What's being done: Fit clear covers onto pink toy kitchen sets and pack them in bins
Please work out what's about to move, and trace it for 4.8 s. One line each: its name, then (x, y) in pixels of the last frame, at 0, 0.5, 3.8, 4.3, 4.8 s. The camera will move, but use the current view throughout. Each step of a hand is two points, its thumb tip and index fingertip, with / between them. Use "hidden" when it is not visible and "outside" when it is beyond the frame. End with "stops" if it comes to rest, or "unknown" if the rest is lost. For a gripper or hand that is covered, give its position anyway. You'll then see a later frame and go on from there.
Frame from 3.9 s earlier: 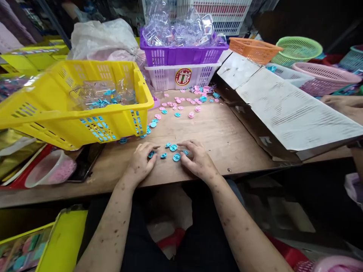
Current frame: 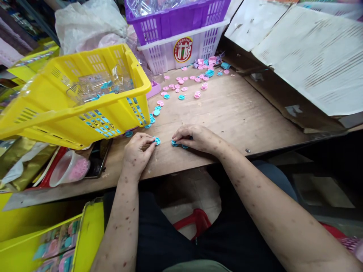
handful of small blue plastic discs: (177, 144) (173, 141) hidden hidden (184, 127)
right hand: (176, 143)/(173, 143) (174, 142)/(167, 136) (160, 154)/(157, 145) (159, 144)/(160, 144) (182, 134)/(176, 118)

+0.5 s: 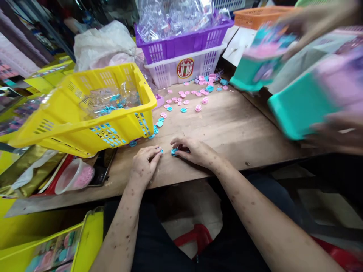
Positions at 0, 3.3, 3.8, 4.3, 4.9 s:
handful of small blue plastic discs: (175, 152) hidden hidden (185, 139) (189, 144)
right hand: (176, 153)/(169, 147) (162, 164)/(160, 155) (161, 155)/(162, 154) (183, 145)/(178, 130) (187, 149)/(180, 142)

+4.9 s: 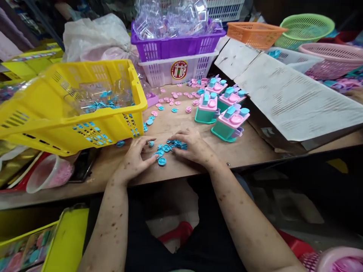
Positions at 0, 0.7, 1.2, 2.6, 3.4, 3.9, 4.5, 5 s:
handful of small blue plastic discs: (162, 152) (160, 155) (156, 155) (159, 157) (161, 157) (170, 148) stops
left hand: (158, 155)/(158, 140) (152, 149)/(155, 145) (137, 152)/(139, 148) (152, 157)/(153, 153) (154, 160)/(156, 158) (149, 154)/(151, 152) (153, 150)/(154, 144) (151, 150)/(152, 148)
right hand: (173, 148)/(168, 141) (166, 152)/(162, 150) (150, 143)/(144, 143) (159, 149)/(156, 152) (159, 151)/(157, 153) (167, 132)/(163, 132) (180, 140)/(173, 130) (180, 138)/(173, 132)

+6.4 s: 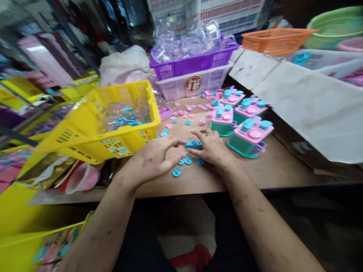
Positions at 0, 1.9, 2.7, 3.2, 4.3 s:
left hand: (178, 153)/(181, 147) (156, 123)/(145, 120) unknown
right hand: (187, 149)/(188, 133) (187, 140)/(178, 129) (183, 146)/(185, 141) (188, 152)/(188, 148) (185, 159)/(181, 157)

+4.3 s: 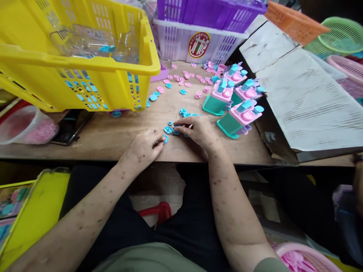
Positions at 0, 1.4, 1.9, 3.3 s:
handful of small blue plastic discs: (170, 131) (169, 132) (169, 132) (193, 115)
right hand: (175, 129)/(172, 126) (173, 130)/(178, 126) (169, 134)/(175, 131) (180, 135)/(175, 133)

